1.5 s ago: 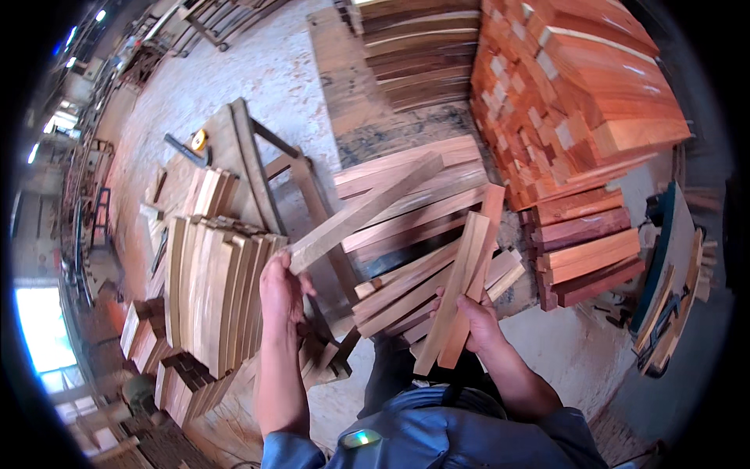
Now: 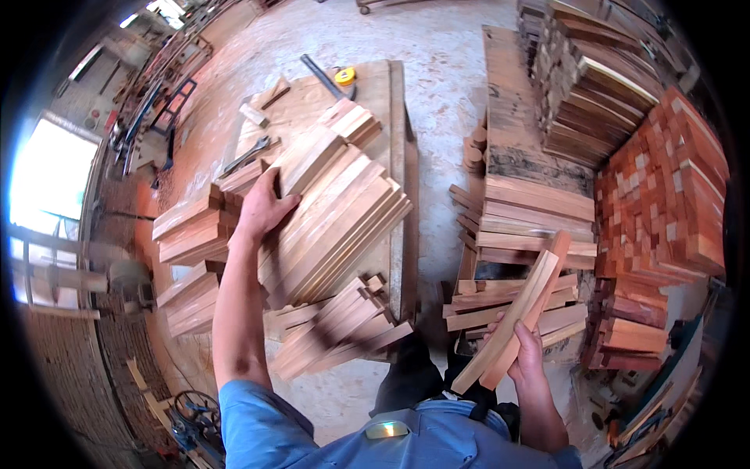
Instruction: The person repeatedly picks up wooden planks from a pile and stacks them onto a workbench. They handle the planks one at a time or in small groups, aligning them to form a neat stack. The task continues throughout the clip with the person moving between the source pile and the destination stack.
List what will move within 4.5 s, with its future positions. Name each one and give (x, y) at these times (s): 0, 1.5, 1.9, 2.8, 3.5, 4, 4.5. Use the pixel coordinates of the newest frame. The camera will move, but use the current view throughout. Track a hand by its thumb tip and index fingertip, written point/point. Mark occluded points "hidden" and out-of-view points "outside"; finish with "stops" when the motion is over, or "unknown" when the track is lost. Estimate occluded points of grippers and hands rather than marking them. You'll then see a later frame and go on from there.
grey-brown wooden plank: (300, 169) (283, 193) stops
pale cream wooden plank: hidden (531, 224) (397, 221) (306, 216) (300, 206) stops
orange wooden plank: (531, 311) (560, 318) (542, 320) (514, 322) (523, 325) (554, 335) (568, 346)
tan grained wooden plank: (511, 322) (539, 328) (523, 333) (490, 339) (499, 340) (530, 342) (547, 352)
dark mauve wooden plank: (533, 257) (533, 257) (533, 257) (533, 257) (533, 257) (533, 257) (550, 260)
light pinkish-tan wooden plank: (533, 243) (533, 243) (533, 243) (533, 243) (533, 243) (533, 243) (550, 246)
left hand: (297, 198)/(276, 169) (470, 232)/(484, 207) (311, 283)/(315, 277) (265, 282)/(253, 270) (257, 267)/(241, 261) (429, 275)/(430, 248) (506, 251)/(510, 233)
right hand: (518, 321)/(514, 308) (538, 338)/(540, 320) (524, 337)/(527, 318) (492, 341)/(496, 322) (503, 342)/(504, 324) (530, 351)/(531, 334) (543, 363)/(551, 345)

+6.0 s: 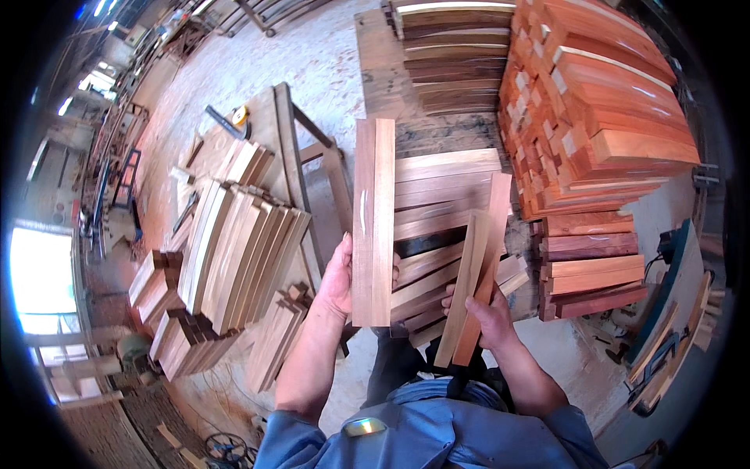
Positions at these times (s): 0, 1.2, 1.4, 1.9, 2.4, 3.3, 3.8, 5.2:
orange wooden plank: (487, 270) (484, 250) (492, 247) (493, 250) (490, 253) (493, 255) (497, 255) (509, 240)
tan grained wooden plank: (464, 290) (468, 258) (475, 259) stops
dark mauve wooden plank: (363, 223) (422, 261) (447, 253) (427, 249) (440, 259) stops
light pinkish-tan wooden plank: (383, 223) (436, 264) (456, 256) stops
bunch of pink wooden planks: (443, 185) (443, 185) (443, 185) (443, 185) (443, 185) (440, 176) (442, 181) (274, 337)
left hand: (343, 234)/(388, 239) (429, 287)/(431, 278) (450, 289)/(446, 277) (436, 284)/(428, 273) (375, 211)/(361, 186) (388, 195)/(390, 158) (415, 202)/(421, 161) (270, 377)/(245, 351)
right hand: (467, 300)/(465, 276) (471, 258)/(476, 246) (477, 257)/(482, 246) (482, 260)/(485, 250) (480, 266)/(483, 257) (480, 273)/(484, 265) (481, 276)/(487, 264) (500, 243)/(503, 236)

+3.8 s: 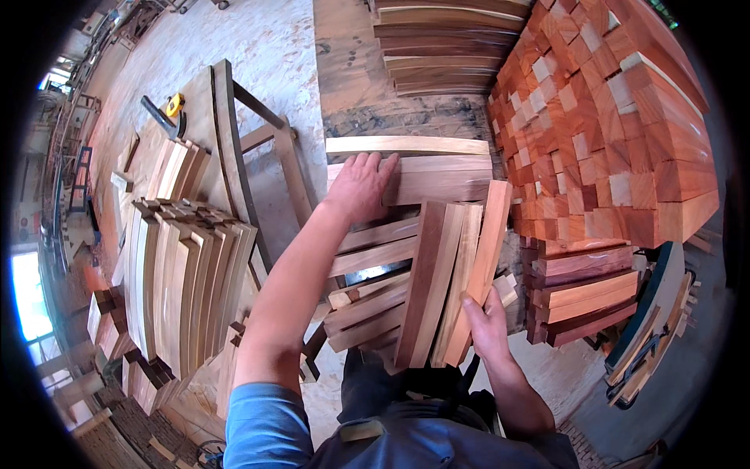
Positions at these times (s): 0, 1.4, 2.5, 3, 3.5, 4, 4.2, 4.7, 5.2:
orange wooden plank: (483, 273) (497, 254) (498, 250) (489, 263) (492, 282) (489, 312) (492, 303) (470, 305) (422, 360)
bunch of pink wooden planks: (416, 181) (235, 373) (233, 382) stops
pale yellow wooden plank: (408, 145) (408, 145) (408, 145) (408, 145) (408, 145) (421, 140) (400, 146) (348, 252) (346, 322)
pink wooden plank: (276, 379) (276, 379) (288, 384) (284, 365) (279, 370) (274, 374) stops
left hand: (383, 206)/(390, 156) (242, 408)/(211, 386) (273, 414)/(255, 407) (273, 392)/(264, 384) (335, 258)/(332, 237) (366, 161)/(359, 146) (351, 180)/(341, 194) (330, 297)/(348, 300) (334, 380)/(324, 364)
right hand: (465, 299)/(470, 282) (487, 259)/(488, 247) (488, 254)/(489, 244) (478, 268)/(478, 259) (477, 303)/(482, 288) (473, 348)/(479, 337) (477, 339)/(481, 326) (460, 337)/(458, 322) (443, 364)/(408, 367)

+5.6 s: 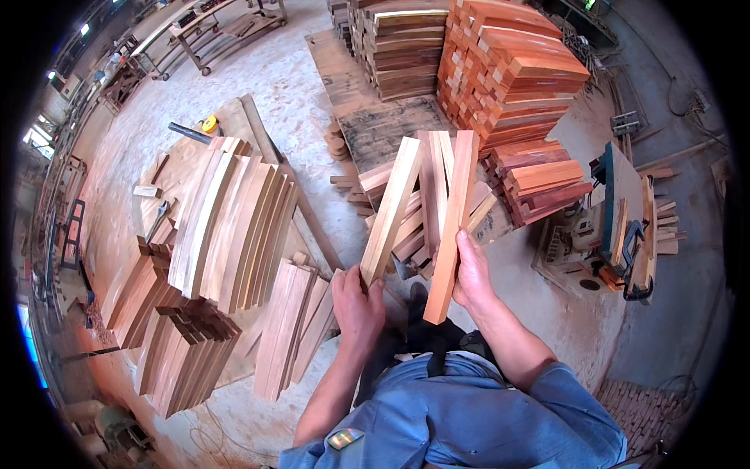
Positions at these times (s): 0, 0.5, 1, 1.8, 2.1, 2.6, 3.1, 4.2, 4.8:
orange wooden plank: (455, 225) (461, 225) (479, 216) (453, 196) (455, 193) (461, 193) stops
dark mauve wooden plank: (428, 195) (428, 195) (428, 195) (428, 195) (428, 195) (428, 195) (428, 195) (426, 221) (474, 213)
pale yellow wooden plank: (390, 213) (379, 226) (395, 215) (401, 215) (409, 206) (407, 200) (406, 201) (415, 221) (370, 214)
left hand: (378, 284)/(358, 266) (380, 276)/(386, 278) (401, 257)/(403, 263) (408, 257)/(407, 261) (411, 249)/(413, 253) (413, 237)/(414, 241) (416, 235)/(411, 240) (430, 258)/(430, 252) (390, 265)/(385, 261)
right hand: (463, 230)/(447, 238) (466, 222)/(457, 231) (472, 224)/(475, 219) (446, 207)/(456, 203) (452, 211)/(462, 199) (449, 269)/(446, 268) (444, 266)/(441, 266) (433, 228)/(429, 235) (479, 228)/(476, 229)

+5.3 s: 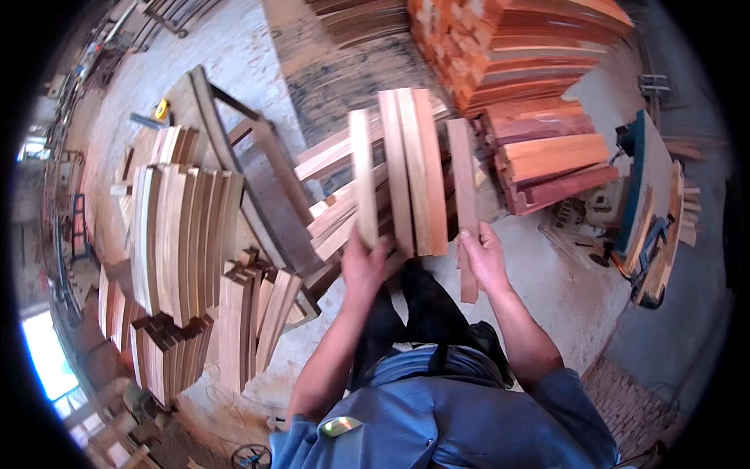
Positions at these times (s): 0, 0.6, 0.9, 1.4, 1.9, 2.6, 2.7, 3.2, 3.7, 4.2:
dark mauve wooden plank: (465, 210) (463, 209) (465, 212) (461, 204) (450, 183) (458, 197) (464, 200) (467, 205) (461, 210) (459, 212)
pale yellow wooden plank: (364, 185) (386, 186) (386, 186) (386, 186) (381, 181) (372, 179) (366, 181) (334, 203) (353, 191) (384, 165)
left hand: (380, 241)/(363, 223) (371, 229)/(361, 210) (310, 202)/(296, 189) (350, 165)/(338, 140) (396, 195)/(372, 173) (366, 168)/(373, 165) (350, 169)/(363, 166) (310, 184)/(339, 186) (364, 194)/(348, 177) (406, 185)/(369, 159)
right hand: (463, 231)/(462, 231) (460, 229)/(456, 225) (460, 234)/(458, 230) (456, 229)/(455, 221) (449, 207)/(447, 200) (457, 221)/(454, 210) (461, 223)/(457, 212) (465, 225)/(459, 219) (459, 230)/(455, 224) (457, 233)/(452, 223)

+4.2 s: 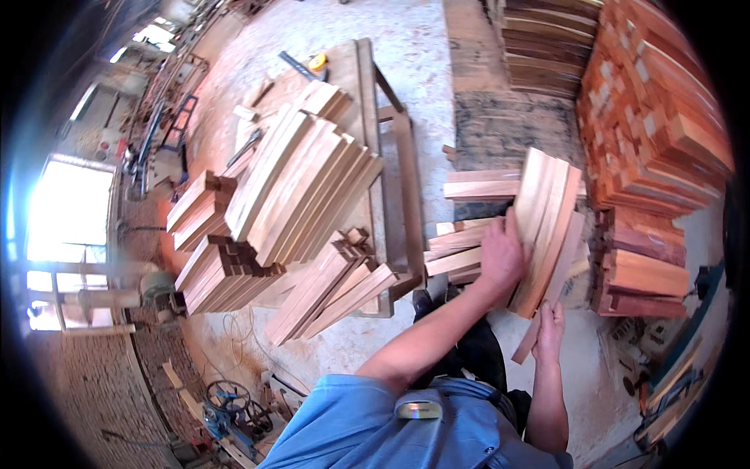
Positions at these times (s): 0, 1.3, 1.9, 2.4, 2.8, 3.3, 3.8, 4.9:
tan grained wooden plank: (543, 238) (543, 238) (543, 238) (543, 238) (543, 238) (535, 236) (500, 233) (502, 215)
dark mauve wooden plank: (554, 287) (560, 292) (567, 299) (567, 301) (556, 302) (547, 294) (547, 292) (562, 293)
light pinkish-tan wooden plank: (532, 229) (429, 240) (282, 189) (290, 179) (292, 191) stops
pale yellow wooden plank: (520, 219) (408, 239) (270, 185) (274, 173) (278, 181) stops
left hand: (526, 243)/(506, 206) (398, 227)/(442, 221) (292, 208)/(270, 180) (285, 200)/(272, 179) (408, 235)/(405, 216) (517, 279)/(519, 279) (470, 266)/(487, 275) (477, 264)/(468, 257)
right hand: (544, 304)/(544, 293) (552, 305)/(546, 301) (560, 311)/(557, 306) (557, 315)/(554, 310) (547, 314)/(544, 307) (542, 309)/(539, 297) (542, 305)/(538, 296) (545, 308)/(547, 307)

